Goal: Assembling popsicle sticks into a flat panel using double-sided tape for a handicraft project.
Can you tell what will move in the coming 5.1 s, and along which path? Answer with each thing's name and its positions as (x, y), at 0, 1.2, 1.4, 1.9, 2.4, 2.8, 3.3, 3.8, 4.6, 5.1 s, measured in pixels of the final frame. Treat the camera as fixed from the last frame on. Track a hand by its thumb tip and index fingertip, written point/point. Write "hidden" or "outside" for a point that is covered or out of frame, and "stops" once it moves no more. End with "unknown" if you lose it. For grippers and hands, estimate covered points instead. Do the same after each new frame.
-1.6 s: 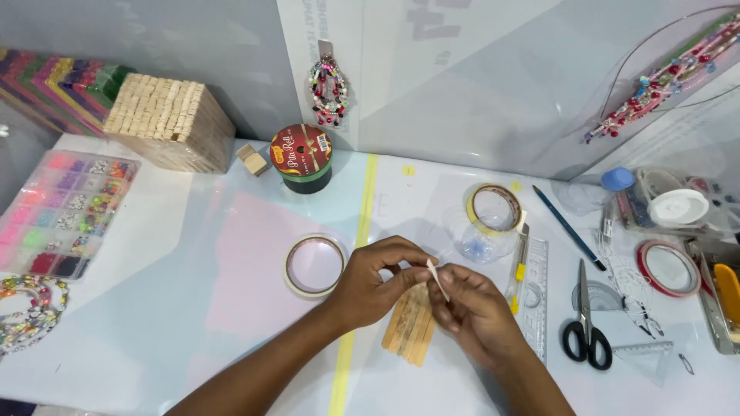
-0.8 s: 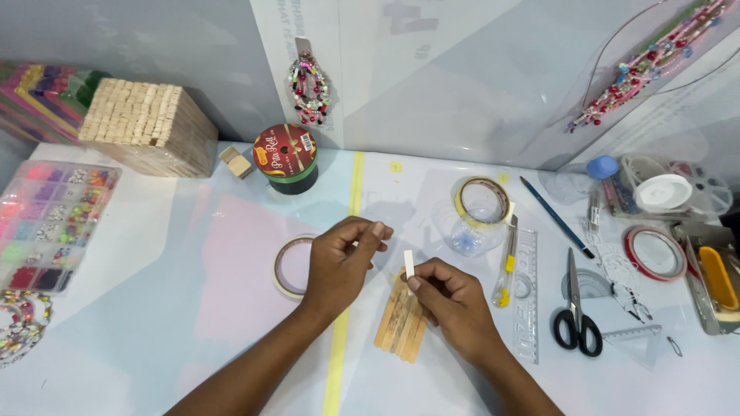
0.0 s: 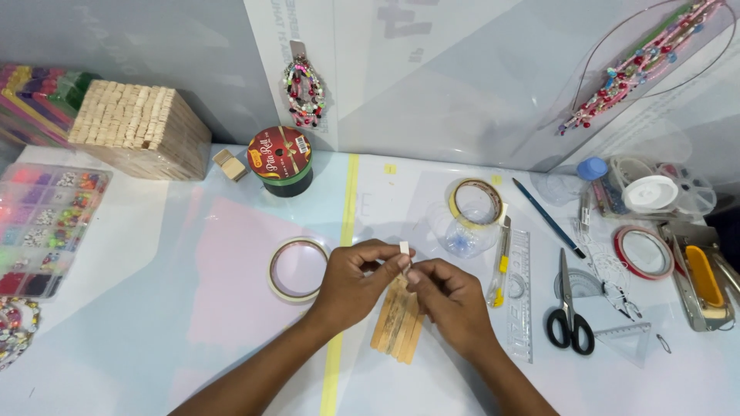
short wooden stick piece: (406, 259) (412, 268) (408, 268) (419, 269) (416, 270) (416, 272) (414, 273) (418, 276) (423, 283) (418, 275)
left hand: (407, 259)/(412, 257) (406, 258)/(414, 250) (407, 260)/(414, 255) (412, 266)/(419, 256) (409, 266)/(414, 264) (409, 266)/(414, 266) (406, 267)/(408, 271) (413, 272)/(423, 266) (426, 286)/(426, 284) (411, 270)/(414, 269)
right hand: (413, 274)/(408, 282) (417, 277)/(416, 289) (414, 278)/(412, 286) (427, 270)/(421, 283) (423, 271)/(416, 281) (423, 272)/(413, 278) (421, 272)/(412, 282) (422, 273)/(409, 282) (428, 272)/(427, 273) (434, 268)/(424, 264)

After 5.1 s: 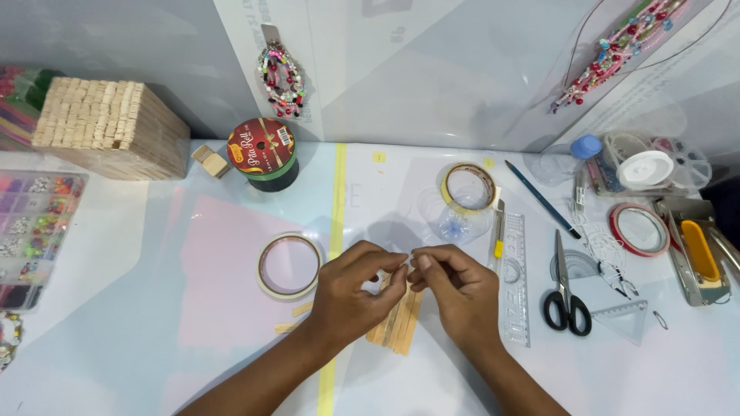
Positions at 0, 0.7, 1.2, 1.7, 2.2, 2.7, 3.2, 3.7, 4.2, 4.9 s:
short wooden stick piece: (408, 268) (411, 264) (410, 263) (410, 262) (411, 262) (411, 260) (403, 262) (395, 263) (388, 256) (399, 265)
yellow utility knife: (498, 245) (498, 245) (498, 245) (498, 245) (498, 245) (498, 245) (498, 245) (498, 245) (519, 270) (421, 249)
left hand: (400, 263)/(403, 263) (395, 258)/(405, 264) (393, 259)/(405, 263) (392, 258)/(405, 259) (394, 257)/(405, 258) (401, 257)/(404, 259) (416, 276)/(413, 278) (397, 257)/(403, 257) (391, 249)/(398, 241) (399, 254)/(409, 249)
right hand: (424, 260)/(414, 256) (418, 267)/(405, 253) (417, 266)/(404, 253) (417, 267)/(405, 251) (418, 265)/(405, 250) (418, 265)/(407, 248) (418, 264)/(415, 273) (522, 213)/(528, 199) (509, 222)/(520, 210) (427, 259)/(417, 253)

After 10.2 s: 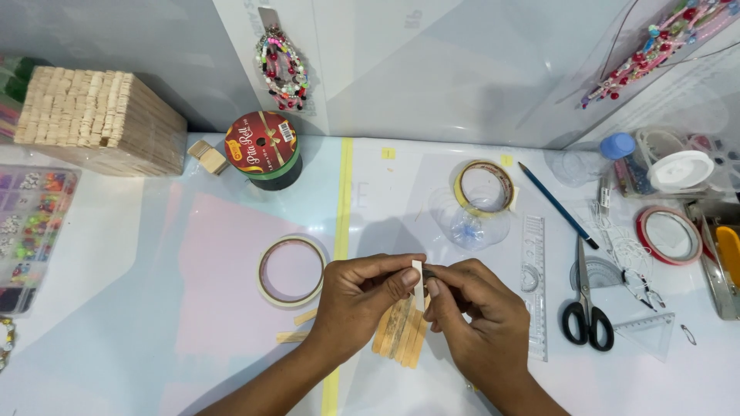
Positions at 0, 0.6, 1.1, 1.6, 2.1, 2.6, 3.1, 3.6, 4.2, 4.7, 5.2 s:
yellow utility knife: (429, 274) (429, 274) (429, 272) (425, 273) hidden hidden hidden (461, 301) (462, 303) hidden hidden
left hand: (416, 275)/(422, 260) (416, 275)/(422, 260) (418, 277)/(423, 261) (417, 276)/(421, 259) (415, 274)/(422, 257) (414, 272)/(419, 256) (415, 273)/(418, 256) (420, 279)/(420, 259) (421, 280)/(419, 249) stops
right hand: (434, 284)/(422, 270) (430, 285)/(424, 270) (432, 283)/(424, 269) (427, 280)/(429, 264) (425, 278)/(427, 261) (421, 283)/(424, 262) (423, 285)/(427, 262) (430, 280)/(435, 262) (429, 283)/(431, 265) (432, 273)/(437, 276) (430, 274)/(438, 280)

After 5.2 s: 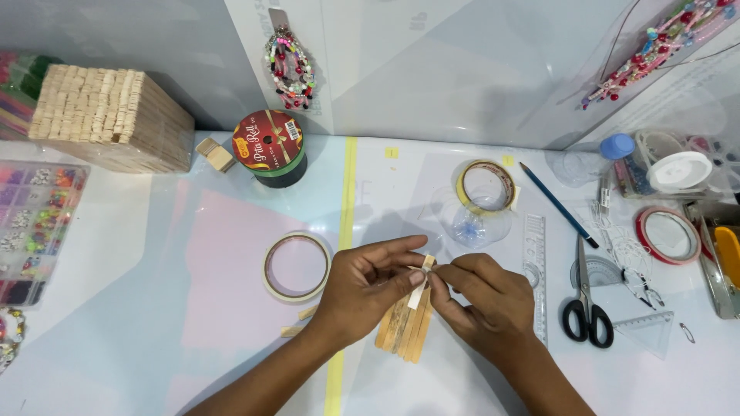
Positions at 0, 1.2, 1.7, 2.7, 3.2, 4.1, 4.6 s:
short wooden stick piece: (421, 281) (404, 272) (366, 234) (393, 251) (408, 264) (406, 280) (412, 283)
yellow utility knife: hidden hidden (454, 329) (538, 278) stops
white tape backing strip: (417, 291) (407, 285) (397, 318) (493, 234) (524, 207) stops
left hand: (423, 276)/(425, 240) (399, 250)/(407, 231) (357, 213)/(362, 196) (383, 233)/(384, 208) (393, 248)/(396, 219) (392, 262)/(400, 233) (391, 270)/(399, 239)
right hand: (433, 269)/(441, 274) (419, 297)/(426, 292) (406, 321)/(412, 319) (548, 211)/(553, 200) (423, 266)/(408, 289) (421, 291)/(417, 310) (435, 300)/(422, 301)

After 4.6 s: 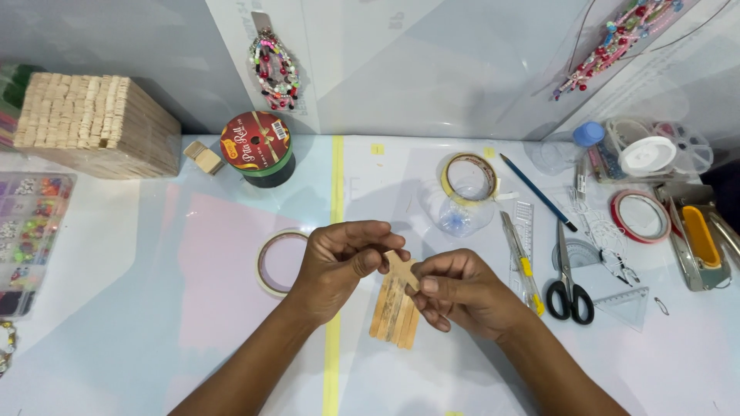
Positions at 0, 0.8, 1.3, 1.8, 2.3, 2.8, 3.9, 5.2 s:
short wooden stick piece: (402, 270) (416, 277) stops
left hand: (381, 258)/(388, 228) (392, 305)/(413, 255) (392, 304)/(402, 257) (393, 304)/(400, 259) (393, 304)/(397, 264) (393, 304)/(396, 267) (393, 304)/(398, 270) (392, 305)/(398, 264)
right hand: (424, 285)/(412, 288) (436, 289)/(435, 278) stops

